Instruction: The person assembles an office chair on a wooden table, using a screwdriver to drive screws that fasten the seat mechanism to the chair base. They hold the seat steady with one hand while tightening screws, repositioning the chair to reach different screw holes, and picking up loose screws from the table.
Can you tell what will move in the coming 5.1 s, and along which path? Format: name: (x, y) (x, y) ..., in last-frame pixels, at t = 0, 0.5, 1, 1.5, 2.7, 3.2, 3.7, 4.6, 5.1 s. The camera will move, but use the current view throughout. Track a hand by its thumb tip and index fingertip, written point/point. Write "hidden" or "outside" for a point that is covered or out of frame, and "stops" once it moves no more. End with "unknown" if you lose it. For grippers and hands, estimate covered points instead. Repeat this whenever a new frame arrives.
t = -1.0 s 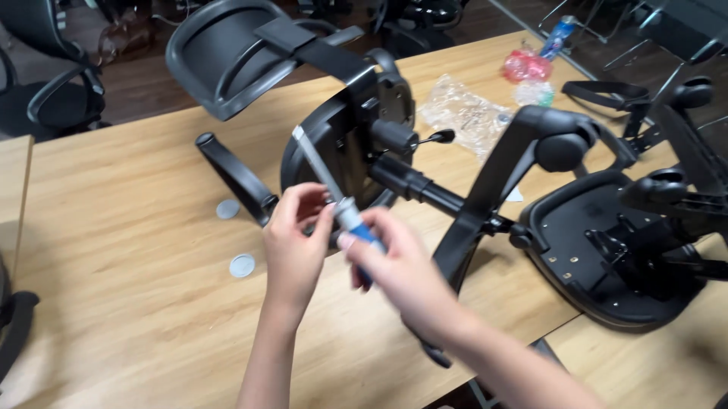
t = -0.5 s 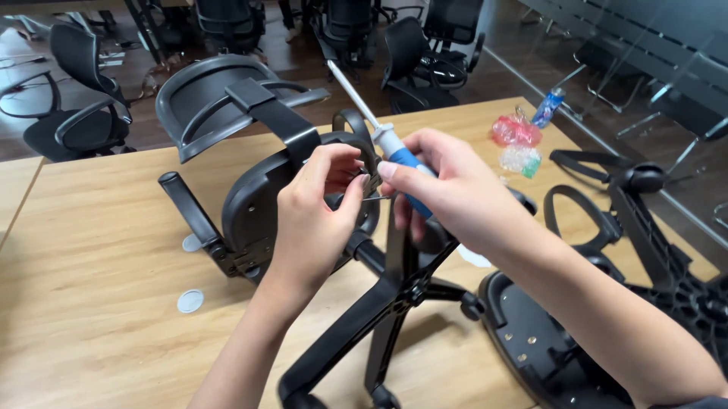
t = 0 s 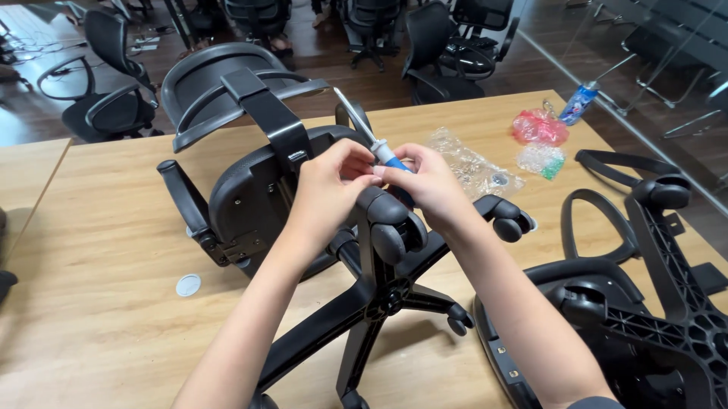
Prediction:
blue-handled screwdriver: (381, 151) (387, 179) (337, 234) (327, 278) (308, 278) (326, 284) (306, 327) (331, 316) (345, 288)
black office chair with backrest and armrests: (298, 199) (299, 195) (289, 202) (285, 211) stops
small metal screw: hidden hidden hidden (315, 313) (294, 291) hidden hidden hidden hidden
left hand: (375, 177)/(371, 160) (384, 259)/(379, 238) (293, 330)/(280, 306) (237, 382)/(229, 349) (217, 302)/(228, 312) (302, 291)/(302, 293) (304, 274)/(299, 271) (314, 260)/(318, 260) (331, 246)/(331, 252)
right hand: (378, 170)/(382, 166) (387, 198)/(392, 193) (337, 255)/(346, 244) (318, 305)/(330, 293) (295, 296)/(305, 287) (310, 293)/(316, 289) (301, 340)/(300, 347) (324, 343)/(339, 343) (337, 297)/(342, 307)

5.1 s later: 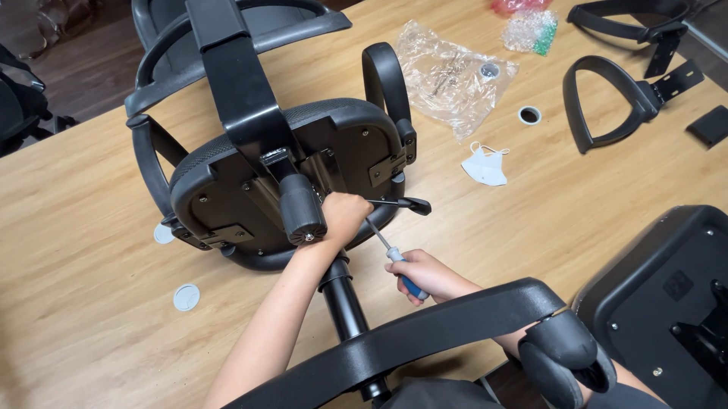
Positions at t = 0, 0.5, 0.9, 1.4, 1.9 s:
blue-handled screwdriver: (392, 253) (377, 229) (376, 227) (373, 232) (370, 256)
left hand: (358, 213)/(360, 219) (357, 230)/(362, 230) (358, 231)/(360, 227) (344, 252)/(352, 252) (349, 228)/(356, 229)
right hand: (388, 266)/(396, 274) (371, 228)/(368, 243) (366, 235)/(364, 241) (363, 240)/(357, 244) (365, 261)/(366, 271)

